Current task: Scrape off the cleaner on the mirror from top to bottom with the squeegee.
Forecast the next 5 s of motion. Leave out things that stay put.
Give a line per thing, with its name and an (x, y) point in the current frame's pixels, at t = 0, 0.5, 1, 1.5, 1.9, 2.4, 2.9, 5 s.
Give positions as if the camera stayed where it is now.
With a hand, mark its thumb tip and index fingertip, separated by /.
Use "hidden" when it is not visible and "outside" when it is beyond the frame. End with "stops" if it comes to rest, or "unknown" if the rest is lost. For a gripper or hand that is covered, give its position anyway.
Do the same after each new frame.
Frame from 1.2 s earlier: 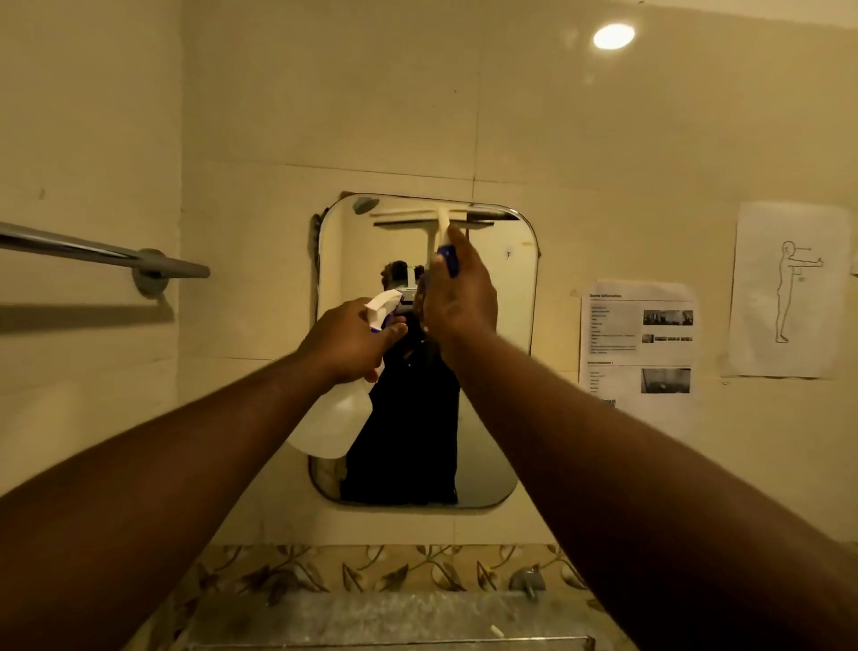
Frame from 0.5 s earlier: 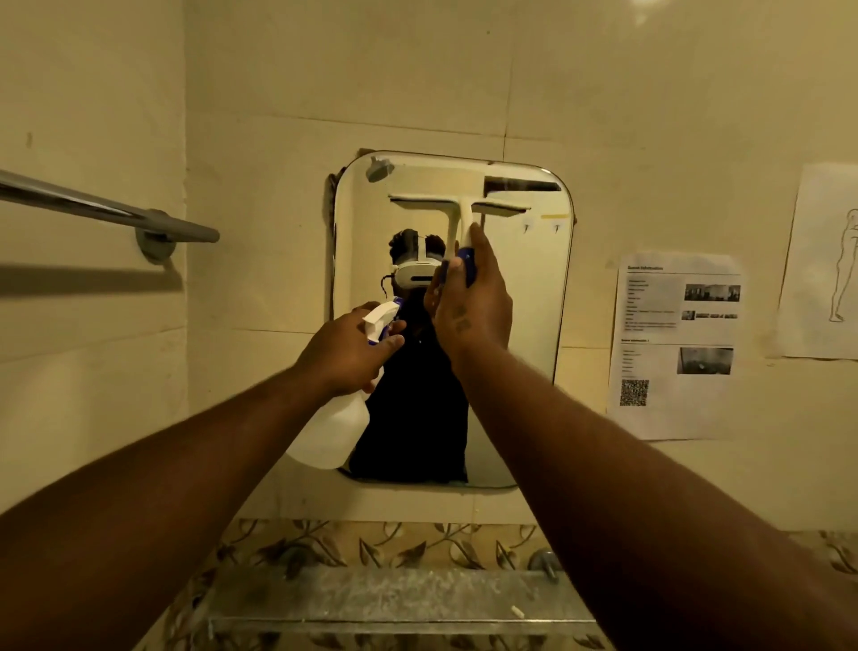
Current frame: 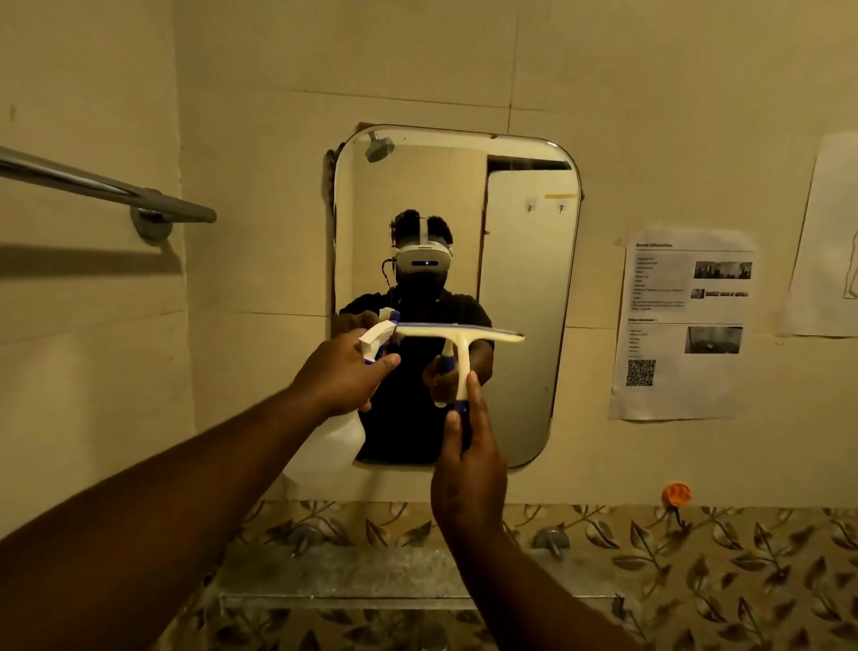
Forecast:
white spray bottle with blue nozzle: (335, 430) (333, 462) (325, 427) (313, 369) (285, 378) (263, 425) (261, 452) (400, 636)
white squeegee with blue handle: (463, 360) (446, 490) (436, 368) (393, 148) (385, 154) (368, 283) (358, 421) (560, 572)
left hand: (395, 354)/(384, 328) (396, 384)/(382, 361) (384, 335)/(373, 310) (363, 276)/(345, 264) (339, 287)/(317, 277) (321, 339)/(305, 322) (321, 365)/(305, 347) (450, 534)/(437, 525)
right hand: (453, 412)/(475, 374) (437, 545)/(456, 501) (425, 411)/(450, 372) (387, 177)/(410, 147) (377, 182)/(403, 150) (362, 329)/(389, 294) (346, 480)/(371, 438) (553, 626)/(558, 585)

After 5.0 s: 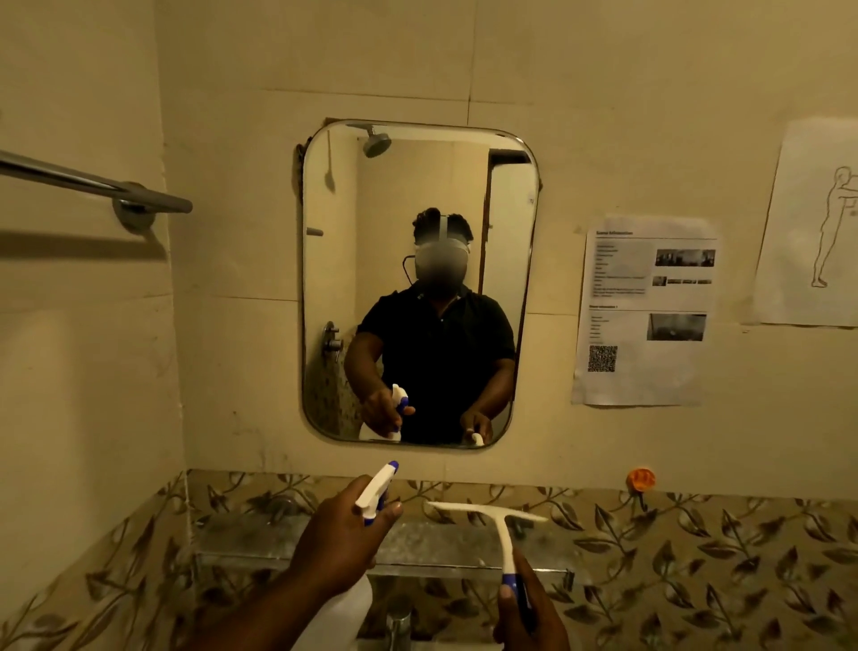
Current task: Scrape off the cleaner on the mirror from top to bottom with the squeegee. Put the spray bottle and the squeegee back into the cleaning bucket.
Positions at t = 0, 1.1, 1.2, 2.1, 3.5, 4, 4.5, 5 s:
white spray bottle with blue nozzle: (343, 591) outside outside (374, 378) (345, 568) outside outside outside
white squeegee with blue handle: (504, 544) (547, 567) (552, 570) (445, 169) (442, 507) (551, 627) outside outside

